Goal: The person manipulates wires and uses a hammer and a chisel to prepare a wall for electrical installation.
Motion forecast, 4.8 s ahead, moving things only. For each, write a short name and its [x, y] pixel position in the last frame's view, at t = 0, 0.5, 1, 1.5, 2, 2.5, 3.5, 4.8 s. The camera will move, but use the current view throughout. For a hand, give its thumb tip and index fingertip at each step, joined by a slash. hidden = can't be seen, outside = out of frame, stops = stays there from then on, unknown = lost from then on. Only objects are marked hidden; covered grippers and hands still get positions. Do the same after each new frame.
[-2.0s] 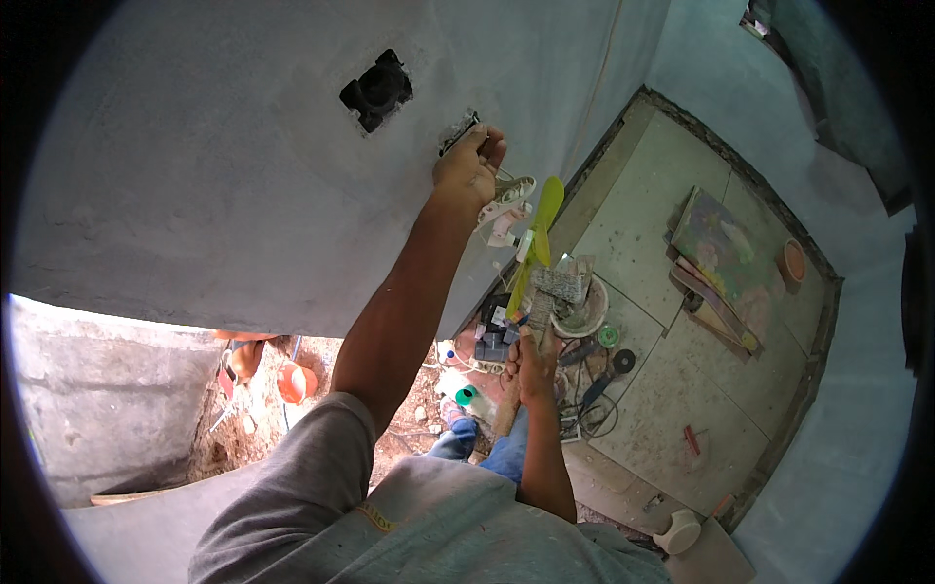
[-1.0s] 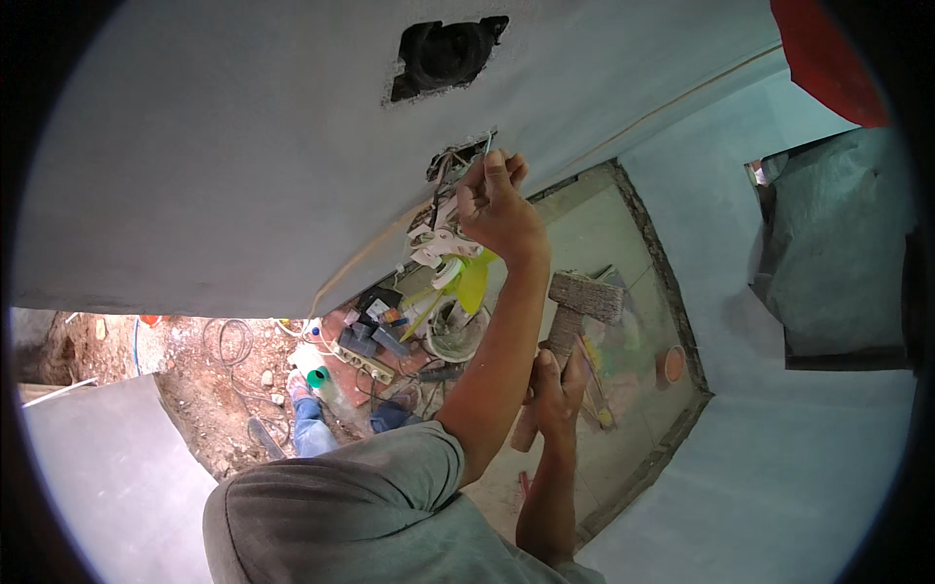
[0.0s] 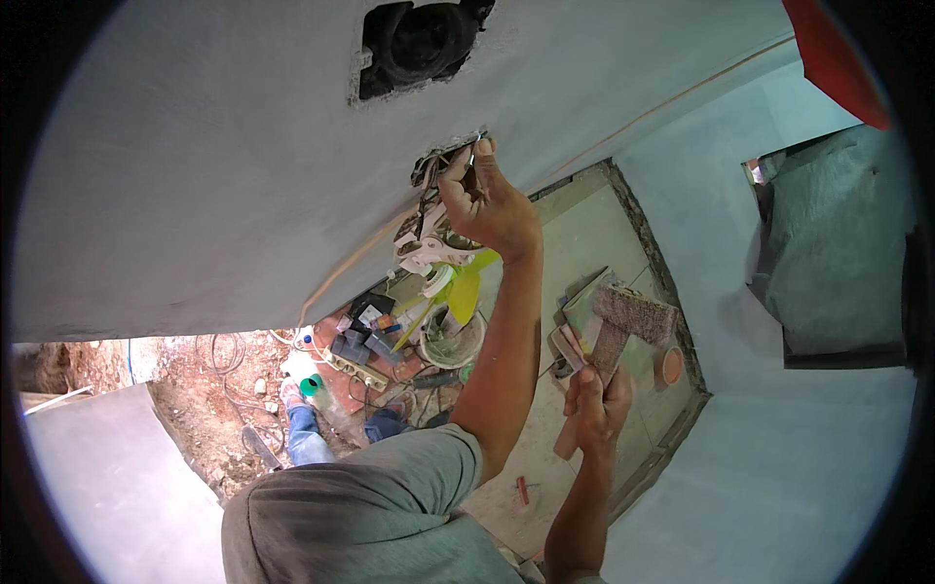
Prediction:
wooden-handled hammer: [609, 347] [610, 282] [569, 267] [524, 232] [527, 210] [523, 265] [674, 319] [550, 355]
left hand: [480, 147]/[475, 158] [478, 148]/[473, 151] [483, 150]/[471, 153] [490, 150]/[473, 150] [490, 148]/[470, 149] [491, 147]/[471, 148] [490, 143]/[478, 150] [440, 155]/[455, 151]
right hand: [592, 367]/[587, 360] [594, 308]/[603, 298] [558, 290]/[577, 263] [523, 257]/[559, 231] [524, 247]/[562, 216] [527, 276]/[560, 232] [666, 347]/[634, 346] [543, 368]/[526, 376]

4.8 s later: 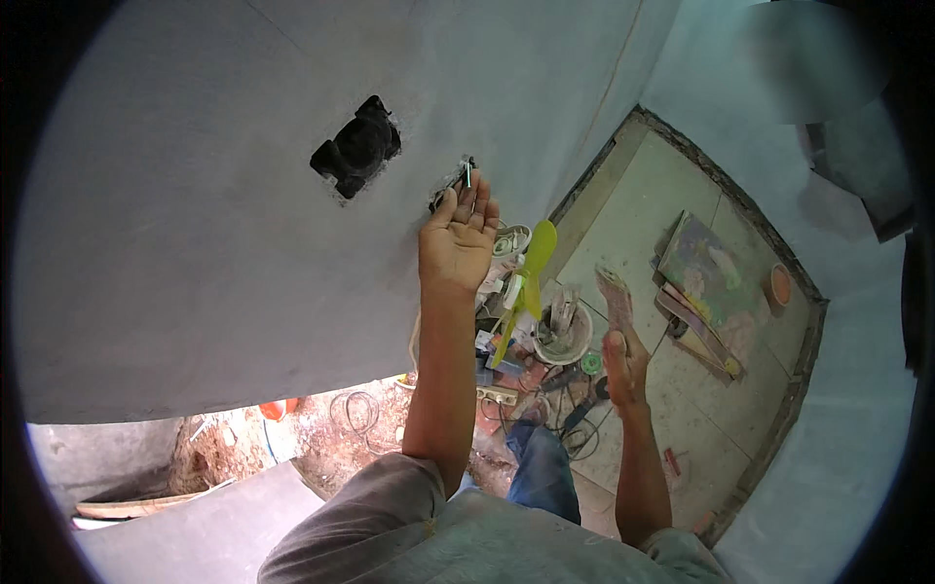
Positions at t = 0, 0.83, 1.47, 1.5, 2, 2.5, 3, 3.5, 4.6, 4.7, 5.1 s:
wooden-handled hammer: [621, 318] [532, 229] [536, 267] [537, 267] [533, 206] [541, 268] [529, 201] [537, 256] [553, 241] stops
left hand: [447, 191]/[461, 180] [430, 223]/[453, 188] [426, 220]/[459, 181] [427, 220]/[459, 180] [429, 216]/[452, 178] [425, 217]/[446, 173] [432, 213]/[451, 174] [426, 212]/[448, 175] [447, 197]/[464, 182] [459, 197]/[470, 187] [427, 268]/[407, 261]
right hand: [616, 333]/[609, 345] [533, 249]/[550, 213] [537, 265]/[555, 232] [539, 264]/[555, 230] [537, 241]/[561, 213] [536, 264]/[555, 228] [533, 232]/[556, 205] [533, 270]/[554, 231] [551, 259]/[570, 231] [560, 258]/[579, 234] [564, 266]/[557, 264]

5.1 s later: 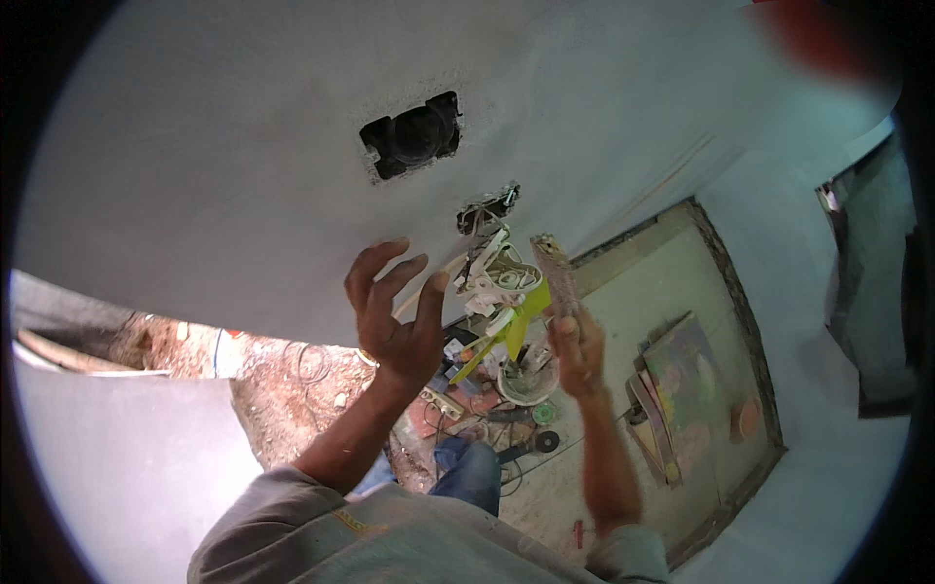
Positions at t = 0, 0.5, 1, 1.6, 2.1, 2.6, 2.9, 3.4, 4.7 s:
wooden-handled hammer: [562, 292] [534, 304] [455, 281] [450, 283] [447, 268] [484, 284] [550, 344] [556, 317] [523, 266]
left hand: [430, 268]/[414, 253] [460, 237]/[474, 236] [459, 260]/[434, 272] [447, 261]/[439, 271] [446, 261]/[432, 271] [455, 257]/[458, 267] [460, 246]/[436, 192] [467, 204]/[403, 149] [470, 205]/[373, 187]
right hand: [559, 320]/[553, 314] [514, 312]/[498, 305] [456, 279]/[433, 281] [446, 279]/[416, 283] [443, 261]/[416, 272] [472, 287]/[450, 295] [529, 351]/[520, 344] [547, 332]/[545, 321] [514, 280]/[540, 259]

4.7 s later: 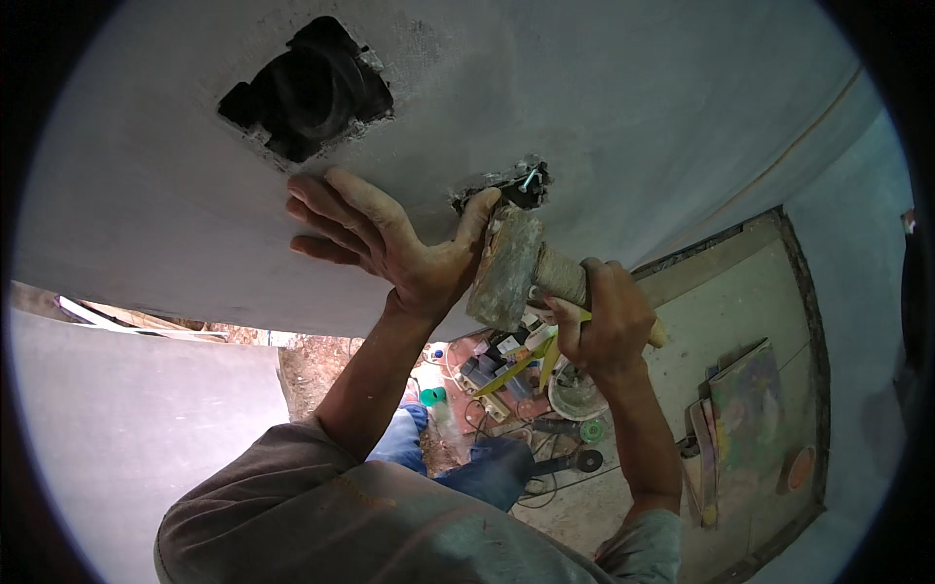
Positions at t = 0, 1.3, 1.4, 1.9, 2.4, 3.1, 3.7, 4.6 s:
wooden-handled hammer: [560, 276] [555, 296] [543, 325] [566, 255] [539, 323] [529, 328] [569, 262] [575, 252]
right hand: [543, 295]/[583, 269] [544, 312]/[585, 284] [538, 326]/[577, 292] [562, 285]/[594, 272] [538, 327]/[577, 306] [531, 332]/[574, 300] [567, 296]/[593, 285] [571, 292]/[599, 277]

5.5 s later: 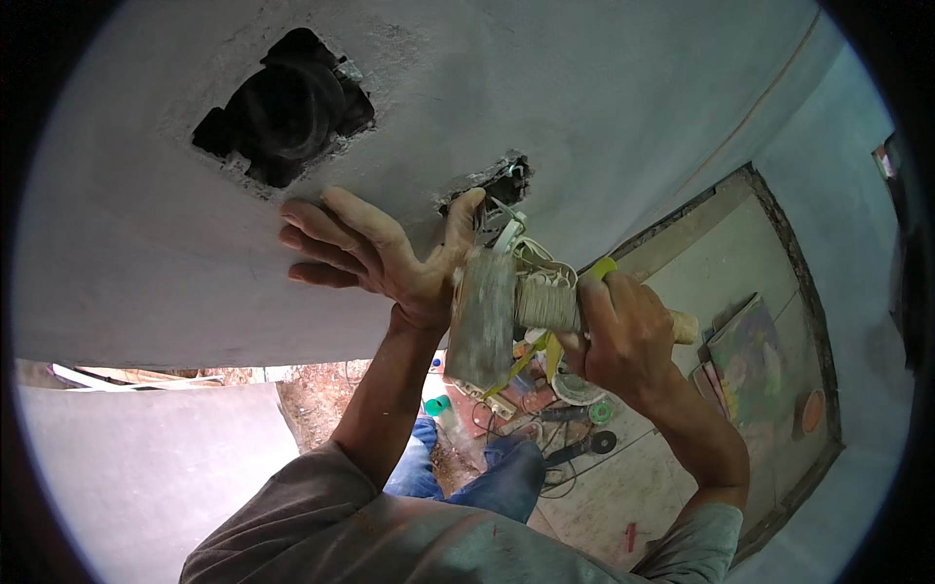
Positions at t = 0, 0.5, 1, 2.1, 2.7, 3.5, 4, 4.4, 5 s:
wooden-handled hammer: [548, 304] [574, 238] [558, 284] [549, 317] [578, 241] [567, 269] [561, 267] [584, 212] [564, 293]
right hand: [566, 308]/[590, 294] [585, 277]/[606, 271] [587, 287]/[604, 280] [587, 303]/[603, 295] [590, 270]/[615, 262] [587, 278]/[608, 267] [580, 261]/[603, 245] [598, 251]/[618, 234] [583, 279]/[606, 263]

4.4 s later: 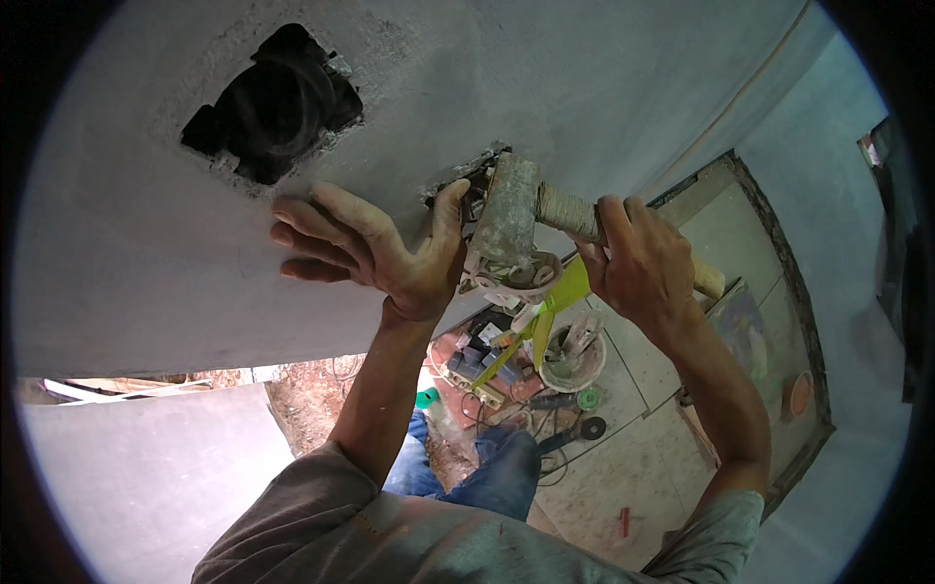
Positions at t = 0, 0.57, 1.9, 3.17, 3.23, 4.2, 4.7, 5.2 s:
wooden-handled hammer: [570, 215] [551, 300] [486, 511] [557, 476] [572, 456] [557, 270] [578, 239] [575, 248]
left hand: [462, 184]/[309, 186] [463, 195]/[314, 201] [427, 401]/[437, 379] [432, 199]/[365, 152] [432, 202]/[383, 155] [450, 232]/[434, 243] [449, 239]/[448, 246] [453, 239]/[446, 248]
right hand: [584, 255]/[605, 237] [569, 284]/[593, 269] [470, 521]/[484, 518] [548, 482]/[547, 481] [563, 468]/[561, 465] [551, 286]/[587, 256] [565, 272]/[604, 248] [563, 285]/[604, 261]

